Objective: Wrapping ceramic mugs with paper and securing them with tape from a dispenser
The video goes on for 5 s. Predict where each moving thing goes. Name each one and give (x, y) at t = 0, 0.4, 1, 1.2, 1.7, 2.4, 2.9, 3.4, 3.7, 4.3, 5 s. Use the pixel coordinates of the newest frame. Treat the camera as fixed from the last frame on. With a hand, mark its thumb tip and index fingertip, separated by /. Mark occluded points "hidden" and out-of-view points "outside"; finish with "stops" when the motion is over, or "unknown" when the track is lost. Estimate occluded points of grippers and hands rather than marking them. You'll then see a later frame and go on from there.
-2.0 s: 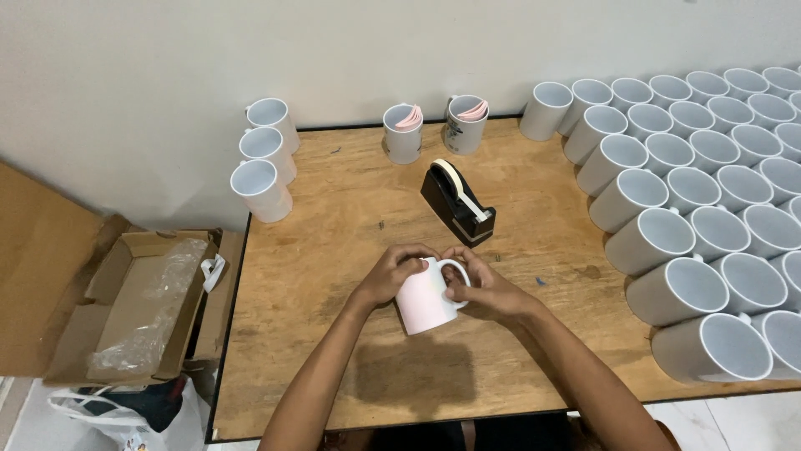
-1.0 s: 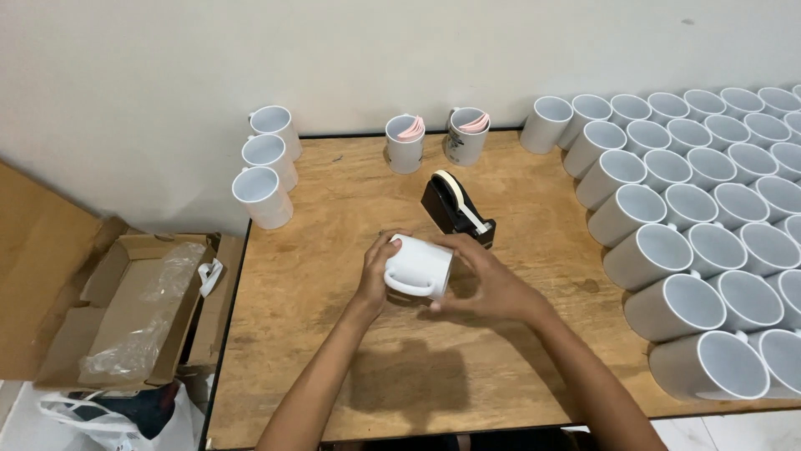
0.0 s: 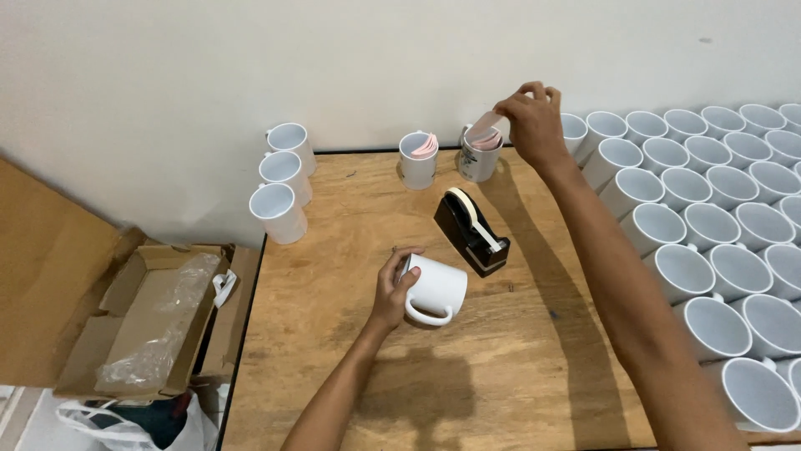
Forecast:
white ceramic mug: (434, 288) (435, 289) (435, 287) (435, 288) (433, 282) (448, 269) (442, 276) (447, 278) stops
pink paper sheet: (484, 124) (449, 281) (443, 270) (440, 268) (436, 259) (448, 254) (443, 260) stops
left hand: (419, 267)/(422, 248) (410, 257)/(425, 244) (422, 253)/(425, 233) (427, 255)/(429, 248) (421, 248)/(422, 258) (427, 271)/(410, 226) (428, 262)/(425, 241) (428, 253)/(429, 246) (427, 254)/(428, 253) stops
right hand: (504, 108)/(498, 111) (452, 262)/(428, 257) (433, 270)/(425, 256) (423, 267)/(425, 255) (450, 259)/(447, 267) (474, 270)/(473, 235) (469, 264)/(466, 245) (467, 258)/(463, 251) stops

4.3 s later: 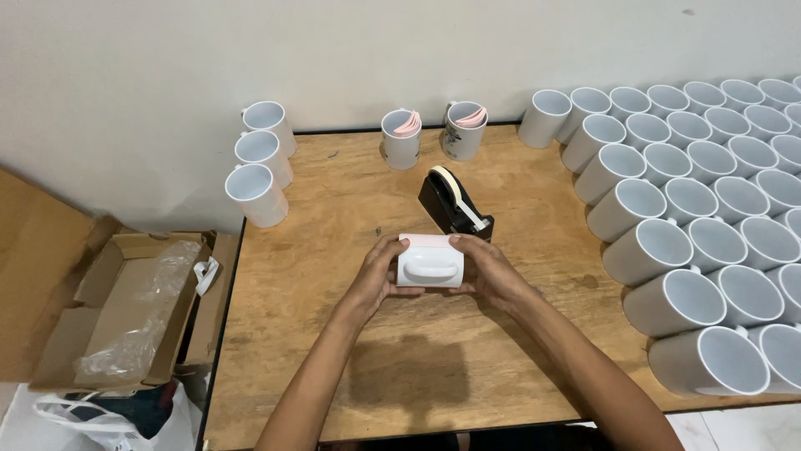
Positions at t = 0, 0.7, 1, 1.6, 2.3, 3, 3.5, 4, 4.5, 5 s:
pink paper sheet: (429, 241) (427, 241) (428, 242) (423, 240) (423, 242) (424, 240) (433, 244) (434, 246) (437, 246) (444, 255)
left hand: (411, 238)/(412, 237) (409, 241)/(411, 239) (411, 238)/(412, 239) (407, 244)/(401, 232) (413, 249)/(401, 227) (413, 247)/(399, 227) (427, 261)/(406, 236) (428, 266)/(407, 238) (427, 262)/(410, 236) (433, 273)/(415, 245)
right hand: (446, 237)/(443, 236) (446, 239)/(443, 237) (446, 239)/(444, 236) (478, 216)/(477, 211) (488, 214)/(487, 217) (493, 251)/(506, 238) (448, 260)/(472, 262) (445, 266)/(473, 271) (445, 265)/(473, 248) (450, 272)/(479, 234)

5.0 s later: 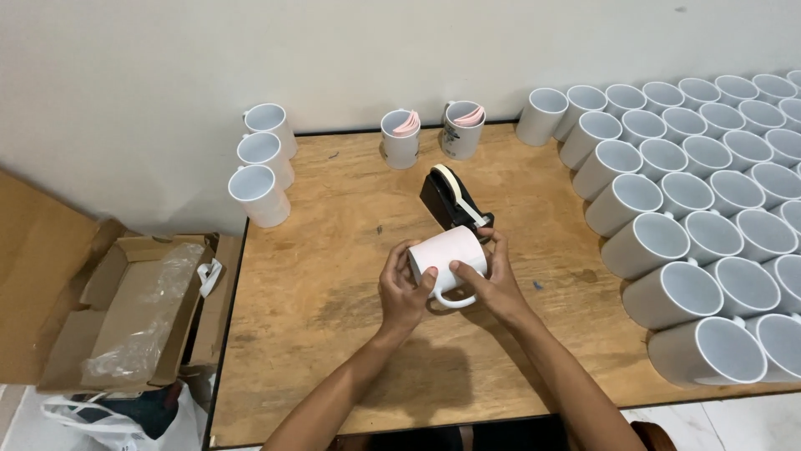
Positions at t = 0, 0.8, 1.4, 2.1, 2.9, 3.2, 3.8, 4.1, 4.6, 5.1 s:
white ceramic mug: (447, 261) (443, 258) (446, 261) (450, 263) (433, 279) (427, 279) (426, 291) (426, 291) (423, 294) (422, 313)
pink paper sheet: (446, 251) (443, 252) (446, 256) (450, 257) (433, 277) (427, 279) (428, 291) (429, 291) (424, 296) (421, 314)
left hand: (435, 268)/(417, 241) (438, 278)/(411, 249) (447, 287)/(413, 255) (444, 288)/(417, 249) (413, 246)/(422, 237) (409, 246)/(422, 242) (422, 256)/(434, 253) (422, 258)/(434, 254) (420, 261)/(434, 257) (429, 277)/(442, 277)
right hand: (451, 267)/(479, 230) (453, 278)/(486, 235) (465, 280)/(495, 244) (497, 247)/(480, 225) (459, 260)/(445, 255) (452, 257)/(439, 257) (475, 211)/(474, 216) (486, 218)/(486, 214) (503, 244)/(501, 222) (433, 297)/(450, 274)

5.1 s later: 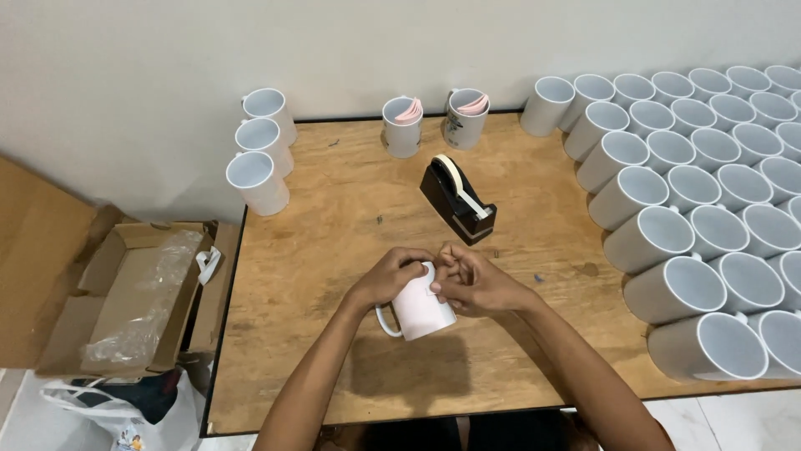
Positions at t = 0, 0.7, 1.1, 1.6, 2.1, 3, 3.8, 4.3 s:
white ceramic mug: (422, 304) (423, 303) (422, 303) (426, 303) (424, 303) (419, 290) (269, 228) (256, 218)
left hand: (429, 268)/(443, 269) (432, 267)/(444, 270) (431, 266)/(443, 269) (433, 269)/(444, 274) (432, 267)/(443, 269) (425, 259)/(440, 250) (270, 260)/(233, 221) (267, 257)/(226, 224)
right hand: (433, 289)/(450, 266) (434, 287)/(452, 270) (433, 287)/(453, 273) (415, 287)/(448, 273) (433, 288)/(450, 268) (420, 295)/(425, 258) (250, 268)/(264, 205) (230, 254)/(251, 195)

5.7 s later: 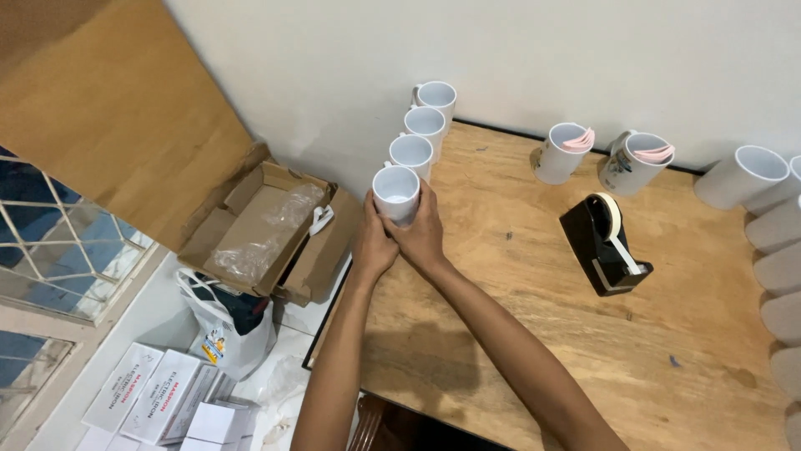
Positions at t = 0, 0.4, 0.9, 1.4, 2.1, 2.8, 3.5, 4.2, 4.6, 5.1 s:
white ceramic mug: (740, 177) (740, 177) (740, 177) (740, 177) (761, 169) (683, 268) (541, 277) (542, 280) (541, 285) (581, 302)
pink paper sheet: hidden hidden hidden hidden hidden hidden hidden (610, 120) (578, 340) (637, 305)
left hand: (412, 230)/(371, 190) (417, 232)/(371, 189) (442, 214)/(432, 193) (732, 213)/(754, 182) (732, 188)/(749, 177) (662, 318)/(651, 207) (545, 268)/(539, 240) (545, 252)/(543, 271) (545, 249)/(547, 264) (579, 291)/(590, 273)
right hand: (377, 220)/(417, 174) (380, 226)/(421, 182) (432, 213)/(433, 198) (753, 207)/(772, 191) (731, 206)/(791, 193) (786, 276)/(669, 266) (585, 148)/(566, 140) (643, 98)/(626, 98) (586, 299)/(569, 310) (630, 285)/(619, 283)

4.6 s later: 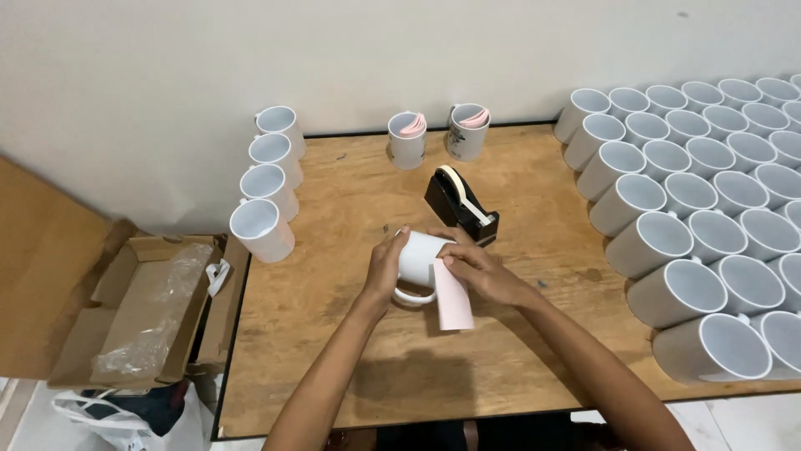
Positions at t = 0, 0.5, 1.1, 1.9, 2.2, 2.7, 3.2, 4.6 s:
white ceramic mug: (423, 261) (450, 262) (429, 274) (441, 270) (443, 268) stops
pink paper sheet: (452, 297) (488, 249) (461, 296) (435, 296) (433, 285) (439, 275) (449, 283) (447, 275)
left hand: (408, 229)/(420, 241) (434, 256)/(444, 237) (414, 242)/(440, 254) (433, 263)/(441, 260) (436, 276)/(445, 257) (434, 266)/(439, 252) (433, 279)/(445, 250) (427, 264)/(438, 250)
right hand: (444, 260)/(439, 274) (478, 235)/(470, 236) (444, 267)/(444, 270) (434, 293)/(432, 267) (453, 285)/(434, 269) (455, 288)/(447, 268) (464, 300)/(465, 273) (464, 303)/(473, 260)

